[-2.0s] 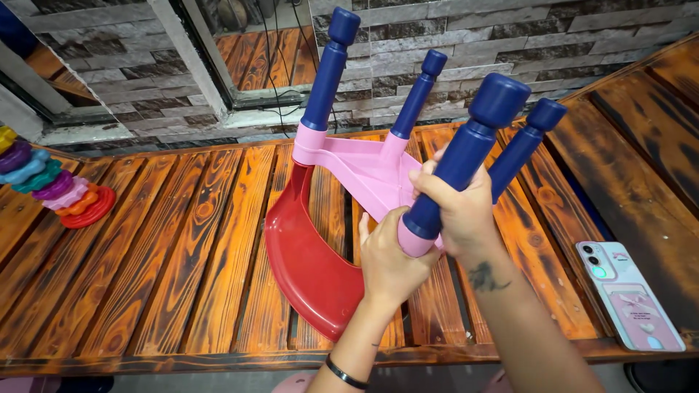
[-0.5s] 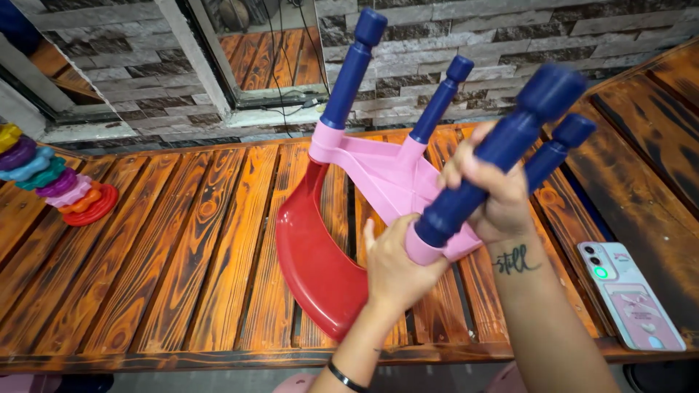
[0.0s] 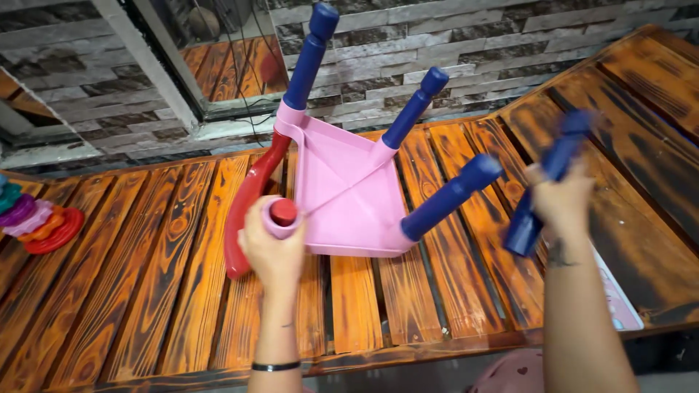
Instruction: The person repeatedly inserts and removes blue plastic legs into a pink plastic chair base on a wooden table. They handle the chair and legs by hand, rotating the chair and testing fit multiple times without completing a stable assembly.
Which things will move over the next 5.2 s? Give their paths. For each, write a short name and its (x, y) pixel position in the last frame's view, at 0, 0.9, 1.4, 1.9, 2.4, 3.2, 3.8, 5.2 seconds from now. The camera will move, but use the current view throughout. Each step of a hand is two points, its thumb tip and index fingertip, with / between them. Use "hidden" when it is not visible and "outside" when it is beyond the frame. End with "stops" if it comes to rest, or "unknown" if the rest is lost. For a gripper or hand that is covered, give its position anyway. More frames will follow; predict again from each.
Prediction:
pink plastic chair base with red backrest: (333, 191) (331, 188) (327, 189) (331, 191) (332, 191) (328, 191) (300, 204) (315, 211)
blue plastic chair leg: (548, 183) (522, 220) stops
blue plastic chair leg: (450, 198) (439, 204) (423, 208) (444, 192) (441, 183) (565, 131) (470, 217) hidden
blue plastic chair leg: (415, 108) (417, 110) (422, 125) (423, 117) (421, 122) (426, 125) (411, 156) (448, 182)
blue plastic chair leg: (309, 57) (311, 52) (324, 57) (321, 55) (323, 61) (328, 59) (317, 67) (358, 63)
left hand: (306, 214)/(276, 199) (353, 243)/(338, 279) (338, 241)/(292, 241) (364, 240)/(305, 247) (359, 240)/(316, 240) (346, 239)/(289, 241) (277, 255)/(250, 234) (368, 263)/(378, 246)
right hand: (531, 171)/(566, 145) (413, 199)/(425, 187) (396, 209)/(413, 198) (414, 184)/(452, 174) (420, 202)/(430, 168) (533, 128)/(534, 128) (456, 221)/(472, 194) (411, 216)/(421, 185)

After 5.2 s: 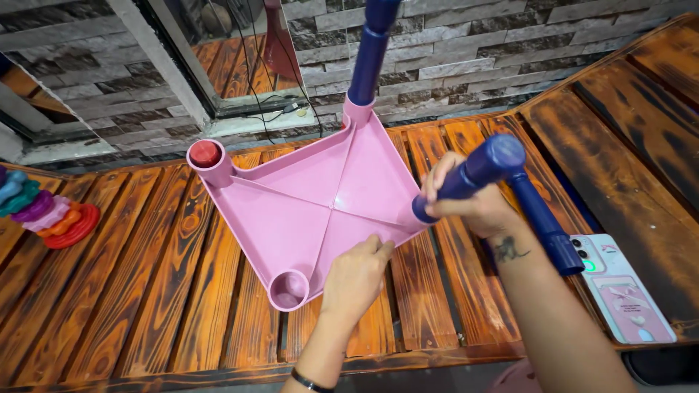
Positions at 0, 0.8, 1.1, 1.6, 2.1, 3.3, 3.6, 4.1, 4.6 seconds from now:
pink plastic chair base with red backrest: (322, 205) (326, 200) (327, 200) (336, 186) (318, 201) (327, 213) stops
blue plastic chair leg: (467, 179) (474, 167) (473, 164) (459, 174) (533, 180) (462, 216) stops
blue plastic chair leg: (371, 49) (380, 45) (376, 47) (413, 47) (397, 84) (404, 112) (406, 111) (422, 111) (397, 100)
left hand: (376, 260)/(387, 243) (384, 258)/(397, 238) (381, 262)/(396, 244) (360, 249)/(371, 240) (321, 274)/(326, 262) (389, 280)/(393, 260) stops
right hand: (423, 214)/(436, 181) (436, 177)/(480, 156) (430, 165)/(448, 160) (419, 191)/(439, 175) (518, 162)/(551, 136) (367, 124)/(385, 115) (368, 129)/(385, 113) (406, 161)/(404, 141) (368, 110)/(383, 96)

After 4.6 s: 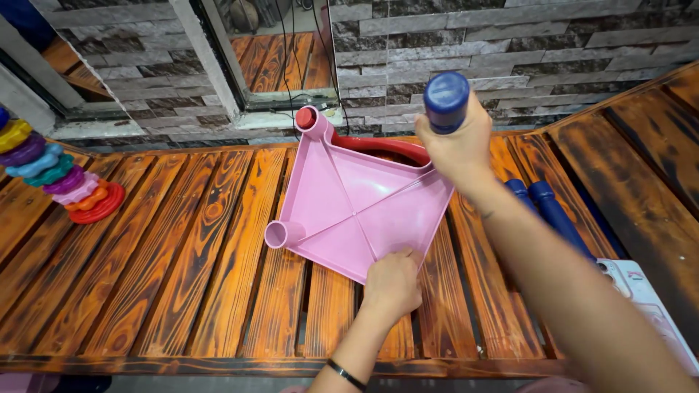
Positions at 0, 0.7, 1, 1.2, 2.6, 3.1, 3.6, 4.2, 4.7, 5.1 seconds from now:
pink plastic chair base with red backrest: (358, 209) (361, 206) (361, 206) (362, 203) (331, 216) (330, 219) (327, 215) (356, 170) (362, 191) (362, 191)
blue plastic chair leg: (446, 109) (457, 106) (453, 113) (457, 116) (327, 184) (331, 182) (336, 186) (349, 220) (452, 227) (498, 129)
left hand: (412, 284)/(415, 266) (412, 282)/(416, 264) (408, 281)/(414, 269) (407, 283)/(411, 266) (369, 166)/(362, 180) (387, 180)/(374, 186) (388, 185)/(371, 181) (402, 193)/(369, 176) (436, 215)/(435, 188) (445, 208)/(412, 162)
right hand: (415, 116)/(433, 104) (424, 97)/(451, 94) (424, 144)/(433, 129) (424, 150)/(436, 132) (376, 235)/(385, 197) (379, 238)/(386, 201) (380, 239)/(388, 202) (404, 208)/(445, 166) (502, 217)/(470, 180) (488, 201)/(517, 169)

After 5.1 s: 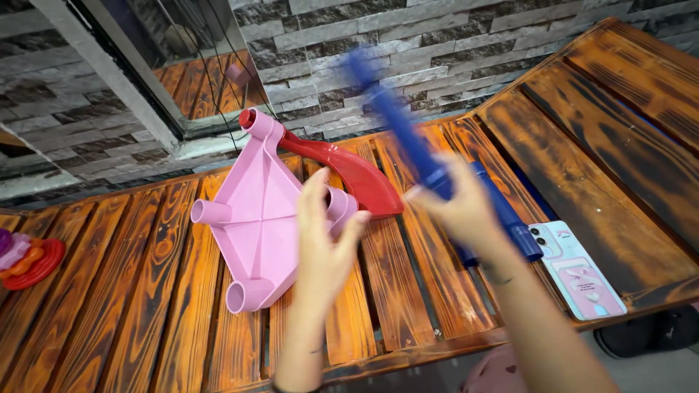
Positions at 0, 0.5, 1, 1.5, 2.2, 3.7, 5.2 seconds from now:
pink plastic chair base with red backrest: (278, 213) (285, 212) (309, 225) (329, 248) (307, 209) (275, 219) (305, 215)
blue plastic chair leg: (464, 251) (464, 251) (464, 251) (464, 251) (422, 226) (209, 226) (221, 210)
blue plastic chair leg: (401, 129) (515, 173) (513, 179) stops
left hand: (362, 214)/(323, 177) (331, 257)/(310, 248) (324, 238)/(308, 215) (252, 256)/(225, 247) (292, 248)/(232, 262) (336, 241)/(306, 223) (273, 242)/(241, 222)
right hand: (411, 196)/(432, 161) (526, 196)/(552, 176) (371, 236)/(396, 202) (393, 204)/(401, 176) (429, 228)/(455, 205) (317, 215)/(326, 174) (421, 168)/(429, 163)

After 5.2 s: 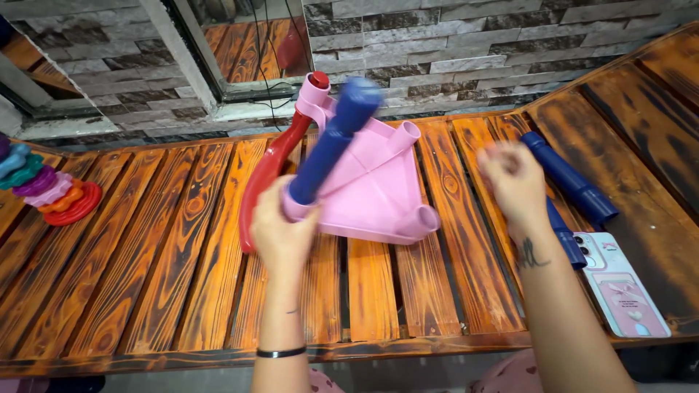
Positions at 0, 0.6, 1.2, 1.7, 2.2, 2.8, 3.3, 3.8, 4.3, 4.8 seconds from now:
pink plastic chair base with red backrest: (355, 180) (353, 168) (352, 168) (352, 168) (350, 168) (312, 177) (277, 183) (345, 192) (373, 184) (383, 182)
blue plastic chair leg: hidden (487, 192) (450, 198) (445, 203) (446, 201) (315, 257) (236, 271) (268, 280) (260, 219) (271, 221)
blue plastic chair leg: (331, 142) (289, 137) (291, 135) (292, 137) (289, 135) (181, 132) (124, 134) (223, 105) (284, 66) (291, 67)
blue plastic chair leg: (562, 233) (562, 233) (562, 233) (562, 233) (562, 233) (562, 233) (490, 188) (442, 225) (449, 196) (417, 257)
left hand: (316, 204)/(286, 179) (415, 250)/(394, 208) (407, 244)/(388, 204) (406, 245)/(386, 204) (405, 243)/(384, 201) (319, 279)/(319, 245) (277, 263)/(247, 233) (311, 277)/(300, 241) (370, 266)/(349, 260) (438, 247)/(429, 224)
right hand: (478, 150)/(486, 146) (466, 188)/(489, 168) (415, 214)/(431, 193) (406, 206)/(426, 196) (466, 161)/(475, 167) (443, 184)/(438, 175) (477, 203)/(499, 183) (417, 232)/(410, 218) (421, 212)/(419, 200) (410, 281)/(398, 247)

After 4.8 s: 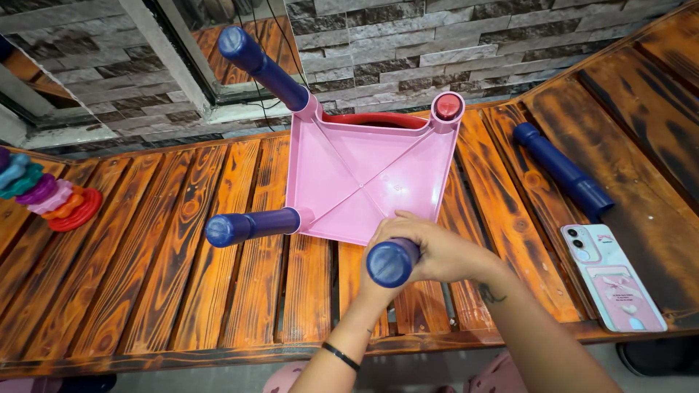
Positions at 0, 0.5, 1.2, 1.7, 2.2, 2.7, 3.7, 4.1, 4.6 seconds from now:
pink plastic chair base with red backrest: (366, 182) (363, 180) (361, 171) (380, 169) (383, 167) (375, 168) (372, 160) (358, 161) (357, 159)
blue plastic chair leg: (252, 226) (249, 225) (231, 178) (263, 134) (265, 130) (260, 122) (253, 129) (244, 120) (249, 118)
blue plastic chair leg: (264, 70) (260, 69) (270, 50) (339, 34) (348, 33) (347, 33) (323, 27) stops
blue plastic chair leg: (393, 260) (409, 261) (299, 239) (273, 212) (289, 221) (271, 217) (286, 216) (257, 209) (258, 208)
blue plastic chair leg: (564, 170) (564, 170) (564, 170) (564, 170) (564, 170) (564, 170) (564, 170) (555, 157) (439, 76)
left hand: (424, 246)/(414, 223) (425, 255)/(408, 232) (360, 256)/(348, 232) (304, 193)/(298, 204) (327, 212)/(308, 210) (274, 186)/(272, 204) (306, 204)/(289, 203) (262, 194)/(215, 218) (395, 206)/(371, 172)
right hand: (392, 283)/(380, 249) (433, 217)/(428, 190) (409, 198)/(409, 192) (393, 210)/(394, 204) (392, 217)/(392, 213) (376, 220)/(379, 213) (381, 208)/(384, 219) (550, 184)/(583, 161) (445, 156)/(471, 118)

